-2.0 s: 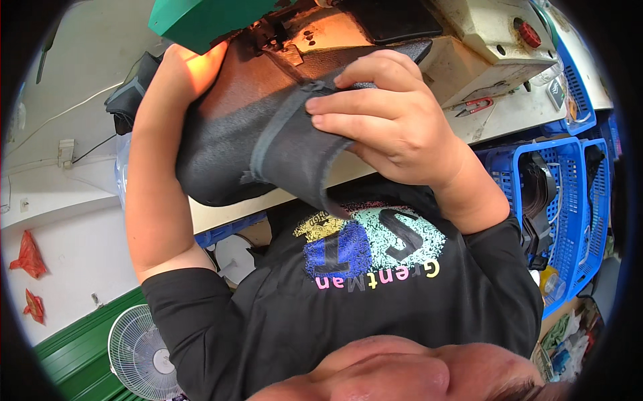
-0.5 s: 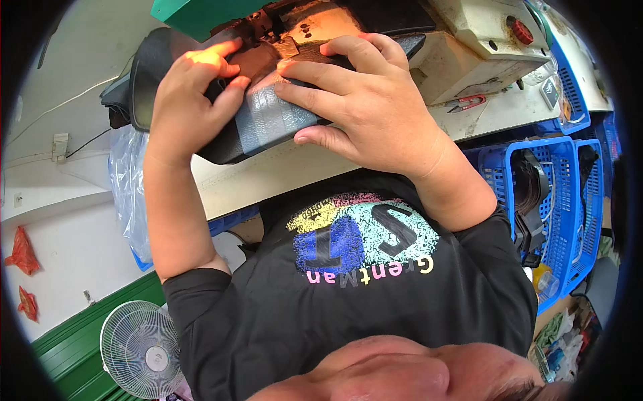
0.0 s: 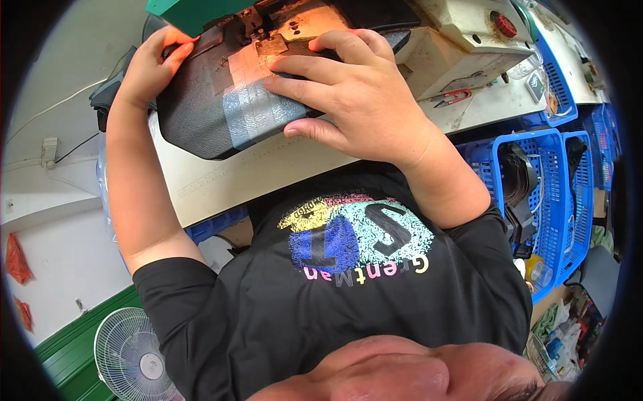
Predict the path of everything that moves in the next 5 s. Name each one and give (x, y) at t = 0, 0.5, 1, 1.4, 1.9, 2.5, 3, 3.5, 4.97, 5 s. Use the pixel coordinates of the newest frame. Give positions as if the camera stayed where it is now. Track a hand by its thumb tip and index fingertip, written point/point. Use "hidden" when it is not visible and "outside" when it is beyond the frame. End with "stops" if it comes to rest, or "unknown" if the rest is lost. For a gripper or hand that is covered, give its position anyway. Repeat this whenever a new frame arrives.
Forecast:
black leather shoe upper with grey tape: (196, 48) (217, 126) (208, 113) (206, 115) (191, 95) (167, 55) (165, 113) (232, 246) (509, 166) (511, 165)
left hand: (189, 47)/(191, 38) (229, 132)/(236, 105) (244, 96)/(242, 60) (249, 93)/(247, 57) (248, 63)/(226, 63) (226, 28)/(222, 25) (193, 115)/(196, 94) (247, 296)/(269, 255) (150, 133)/(157, 112) (134, 135)/(139, 115)
right hand: (293, 126)/(281, 89) (299, 127)/(279, 80) (304, 130)/(276, 94) (306, 130)/(281, 95) (301, 128)/(283, 87) (298, 128)/(286, 91) (300, 120)/(285, 85) (329, 255)/(311, 227) (501, 170)/(515, 159) (503, 171)/(516, 160)

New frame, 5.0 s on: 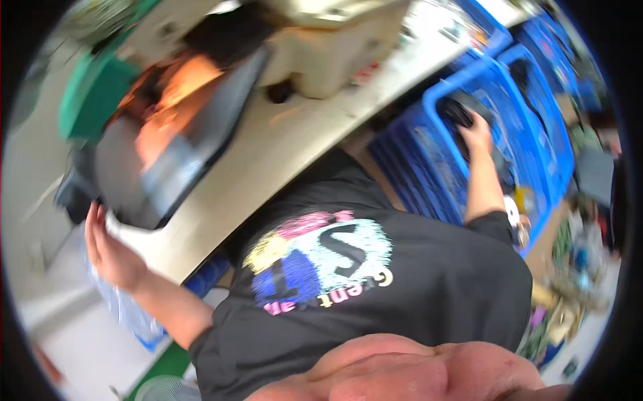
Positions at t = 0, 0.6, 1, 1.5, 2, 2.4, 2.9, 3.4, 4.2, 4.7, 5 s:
black leather shoe upper with grey tape: (76, 185) (76, 185) (71, 264) (153, 218) (212, 186) (228, 160) (235, 146) (232, 151) (205, 182) (190, 195) (168, 191)
left hand: (97, 230)/(95, 211) (124, 172)/(110, 172) (67, 284)/(62, 269) (138, 175)/(121, 171) (170, 160)/(165, 152) (182, 143)/(155, 132) (182, 132)/(150, 123) (182, 132)/(150, 129) (170, 146)/(152, 124) (186, 152)/(158, 132) (181, 175)/(143, 138)
right hand: (456, 125)/(465, 109) (471, 127)/(486, 107) (454, 65)/(475, 42) (198, 220)/(172, 233) (242, 141)/(219, 140) (261, 121)/(228, 123) (266, 95)/(228, 108) (260, 101)/(225, 113) (240, 166)/(240, 179) (225, 188)/(198, 191) (223, 166)/(196, 160)

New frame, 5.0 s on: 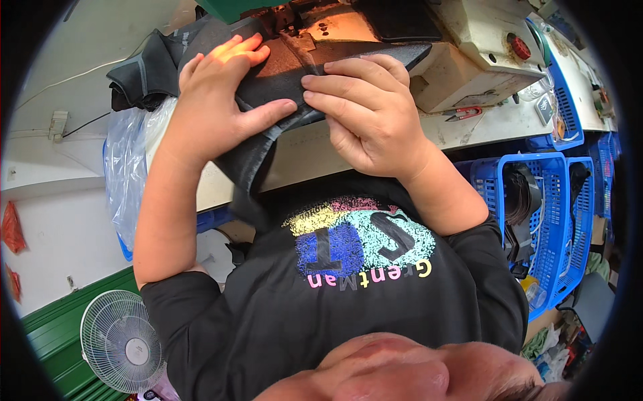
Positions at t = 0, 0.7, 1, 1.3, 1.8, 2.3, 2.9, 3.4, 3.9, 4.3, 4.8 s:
black leather shoe upper with grey tape: (263, 110) (203, 88) (206, 111) (251, 155) (357, 178) (344, 172) (298, 126) (225, 73) (231, 54) (207, 41) (197, 31)
left hand: (276, 104)/(256, 52) (233, 42)/(227, 18) (225, 48)/(223, 39) (237, 61)/(227, 50) (278, 73)/(268, 54) (283, 71)/(278, 47) (255, 41)/(250, 27) (216, 18)/(215, 13) (246, 75)/(261, 71) (254, 79)/(236, 74) (227, 35)/(215, 27)
right hand: (332, 116)/(315, 96) (322, 117)/(309, 100) (325, 119)/(313, 103) (281, 180)/(263, 170) (423, 174)/(417, 140) (418, 191)/(411, 156) (392, 128)/(368, 114) (310, 114)/(311, 78) (302, 115)/(306, 65) (301, 118)/(297, 72) (298, 115)/(299, 74)

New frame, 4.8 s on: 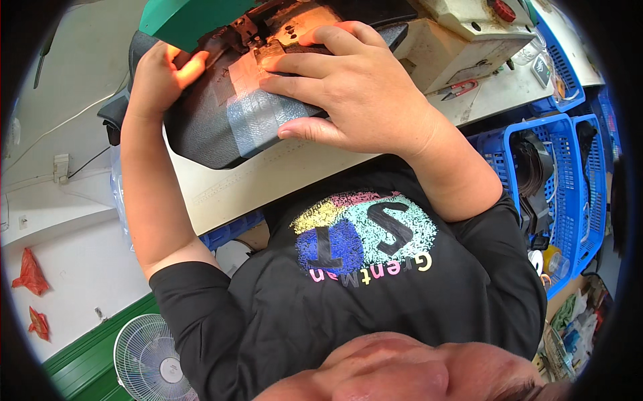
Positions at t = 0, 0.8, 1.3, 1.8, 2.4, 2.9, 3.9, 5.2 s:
black leather shoe upper with grey tape: (176, 55) (224, 127) (220, 125) (203, 103) (165, 82) (156, 93) (579, 119) (525, 151)
left hand: (206, 54)/(193, 48) (265, 116)/(246, 81) (268, 109)/(251, 69) (261, 80)/(245, 72) (232, 61)/(225, 51) (194, 81)/(189, 65) (213, 109)/(219, 87) (163, 133)/(168, 108)
right hand: (286, 125)/(280, 82) (315, 119)/(278, 91) (314, 120)/(285, 84) (311, 119)/(290, 84) (305, 126)/(293, 86) (304, 125)/(287, 84) (578, 161)/(582, 168) (539, 150)/(536, 152)

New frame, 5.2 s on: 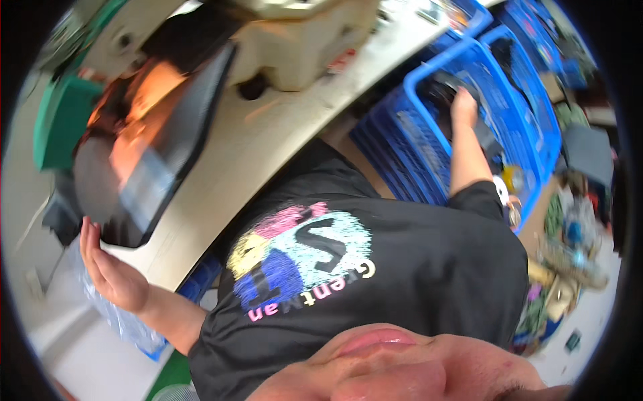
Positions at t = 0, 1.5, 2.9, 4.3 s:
black leather shoe upper with grey tape: (447, 95) (460, 116) stops
black leather shoe upper with grey tape: (62, 209) (130, 223) (214, 168) (198, 182)
left hand: (93, 250)/(87, 225) (102, 268)/(126, 230) (152, 175)/(125, 157) (141, 166)/(117, 149)
right hand: (461, 89)/(459, 92) (187, 231)/(156, 272) (232, 141)/(192, 134) (215, 187)/(185, 179)

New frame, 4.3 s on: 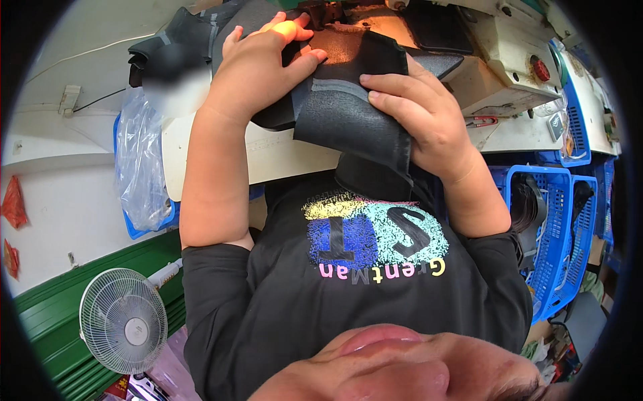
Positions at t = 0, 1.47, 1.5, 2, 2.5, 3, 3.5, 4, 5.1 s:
black leather shoe upper with grey tape: (347, 105) (296, 101) (291, 101) (245, 98) (236, 98) (270, 135) (365, 181) (366, 166) (280, 86)
left hand: (315, 58)/(298, 32) (324, 81)/(308, 38) (323, 77)/(307, 35) (304, 36)/(297, 21) (253, 43)/(253, 34) (277, 43)/(268, 26) (318, 78)/(310, 54) (328, 66)/(316, 44) (287, 3)/outside
right hand: (383, 116)/(374, 93) (363, 116)/(356, 94) (362, 116)/(355, 93) (361, 117)/(354, 90) (358, 118)/(350, 92) (315, 131)/(286, 120) (425, 188)/(420, 157) (432, 181)/(425, 154) (359, 116)/(354, 84)

